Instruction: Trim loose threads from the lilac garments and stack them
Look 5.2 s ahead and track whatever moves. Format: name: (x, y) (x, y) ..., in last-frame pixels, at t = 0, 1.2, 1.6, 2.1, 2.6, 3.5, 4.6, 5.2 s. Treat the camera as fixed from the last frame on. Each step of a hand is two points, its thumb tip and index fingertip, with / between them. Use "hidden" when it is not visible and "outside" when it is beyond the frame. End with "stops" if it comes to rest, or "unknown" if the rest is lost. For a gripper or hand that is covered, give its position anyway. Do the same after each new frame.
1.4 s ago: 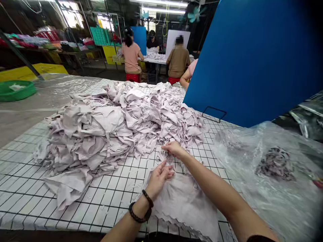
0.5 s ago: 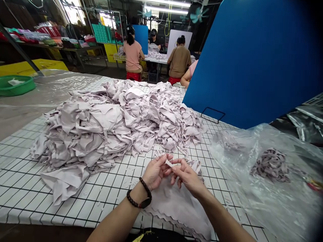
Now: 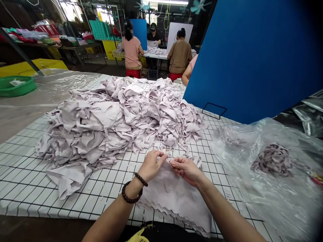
lilac scalloped camisole top: (175, 196) (176, 198) (176, 198) (177, 199) (178, 197) (173, 186) stops
lilac scalloped camisole top: hidden hidden hidden hidden hidden (157, 135) (164, 134) (159, 134)
left hand: (168, 156)/(167, 157) (167, 175)/(162, 173) (166, 175)/(162, 173) (166, 175)/(162, 174) (164, 176)/(159, 170) (153, 142)/(151, 132) (152, 119)/(156, 121) (150, 115)/(156, 118)
right hand: (172, 162)/(173, 166) (163, 169)/(168, 173) (163, 169)/(168, 173) (165, 170)/(170, 174) (164, 164)/(170, 165) (162, 129)/(165, 133) (176, 125)/(174, 123) (170, 130)/(172, 125)

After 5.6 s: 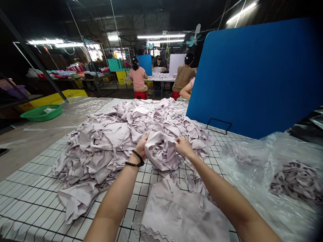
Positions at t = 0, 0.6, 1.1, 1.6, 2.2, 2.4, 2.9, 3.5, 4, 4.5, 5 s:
lilac scalloped camisole top: (163, 151) (172, 141) (176, 143) (172, 144) (168, 154) (171, 156) (173, 161) (177, 156) (182, 147) (185, 148) (191, 136)
left hand: (152, 133)/(159, 136) (158, 146)/(153, 135) (167, 150)/(165, 151) (154, 139)/(147, 142) (161, 143)/(155, 148) (160, 147)/(158, 144) (161, 142)/(154, 146) (152, 137)/(151, 135) (157, 136)/(155, 137) (155, 138)/(154, 139) (169, 123)/(164, 123)
right hand: (176, 145)/(176, 143) (184, 125)/(187, 124) (187, 121)/(191, 124) (197, 134)/(200, 133) (200, 146)/(192, 149) (201, 151)/(199, 155) (194, 167)/(197, 163) (204, 155)/(204, 155) (211, 140)/(210, 137) (215, 138)/(215, 137) (222, 132)/(219, 126)

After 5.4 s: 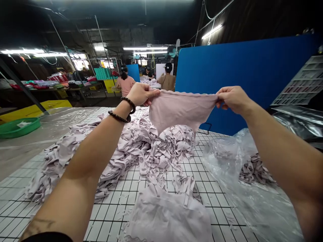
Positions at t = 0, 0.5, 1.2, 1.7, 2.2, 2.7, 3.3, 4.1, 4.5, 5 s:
lilac scalloped camisole top: (181, 110) (175, 132) (173, 216) (173, 227) (171, 219) (172, 221) (172, 219) (173, 224) (171, 225) (170, 226)
left hand: (159, 93)/(152, 97) (155, 118)/(150, 120) (136, 223)/(138, 221) (137, 220)/(140, 208) (192, 226)/(195, 217) (192, 211)/(194, 206) (176, 183)/(184, 188) (186, 202)/(185, 207) (187, 217)/(183, 210) (186, 215)/(181, 214)
right hand: (214, 99)/(214, 100) (202, 127)/(203, 127) outside outside (191, 171)/(194, 173) (190, 163)/(190, 165) (187, 182)/(178, 177) (185, 203)/(187, 203) (189, 208)/(189, 213) (186, 209)/(187, 213)

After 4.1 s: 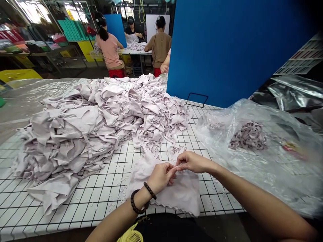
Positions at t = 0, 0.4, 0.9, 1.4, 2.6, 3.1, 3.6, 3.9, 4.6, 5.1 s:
lilac scalloped camisole top: (166, 186) (164, 186) (163, 186) (163, 187) (161, 186) (163, 185) (157, 187) (160, 189) (165, 187) (164, 190)
left hand: (178, 169)/(176, 172) (178, 179)/(175, 174) (177, 177)/(173, 177) (176, 178)/(173, 178) (170, 176)/(171, 170) (151, 164)/(156, 159) (141, 157)/(154, 155) (146, 155)/(154, 157) (152, 172)/(149, 166) (152, 173)/(148, 171)
right hand: (177, 169)/(178, 169) (180, 173)/(180, 176) (178, 173)/(179, 176) (178, 176)/(179, 179) (149, 144)/(155, 147) (144, 137)/(148, 140) (148, 139)/(144, 137) (155, 149)/(148, 147) (153, 165)/(155, 167) (151, 169)/(152, 173)

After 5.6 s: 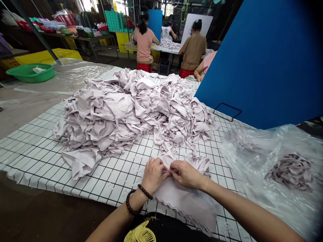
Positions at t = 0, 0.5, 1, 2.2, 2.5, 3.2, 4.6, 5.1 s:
lilac scalloped camisole top: (184, 195) (185, 193) (184, 189) (179, 184) stops
lilac scalloped camisole top: hidden hidden hidden (178, 130) (180, 138) (173, 132) hidden (184, 127)
left hand: (171, 174)/(167, 172) (171, 174)/(167, 170) (173, 182)/(176, 172) (162, 126)/(156, 124) (168, 128)/(167, 127) (166, 130)/(157, 121) unknown
right hand: (173, 170)/(175, 175) (176, 170)/(174, 171) (176, 142)/(176, 144) (214, 138)/(213, 141) (214, 137)/(214, 137) (184, 130)/(183, 132) unknown

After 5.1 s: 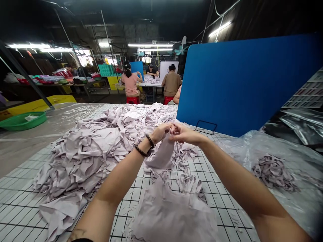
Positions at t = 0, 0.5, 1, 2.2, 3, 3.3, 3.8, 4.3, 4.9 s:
lilac scalloped camisole top: (163, 152) (174, 153) (183, 154) (179, 206) (178, 202) (183, 191) (179, 220) stops
left hand: (172, 128)/(173, 133) (173, 162)/(172, 155) (172, 164)/(167, 154) (145, 200)/(151, 196) (150, 192)/(150, 191) (153, 179)/(154, 179) (141, 220)/(146, 219) (186, 241)/(193, 234) (199, 219)/(202, 215)
right hand: (170, 138)/(168, 129) (176, 133)/(179, 133) (185, 120)/(189, 123) (224, 227)/(216, 223) outside (225, 208)/(219, 204) outside (199, 191)/(198, 190) (184, 167)/(184, 168)

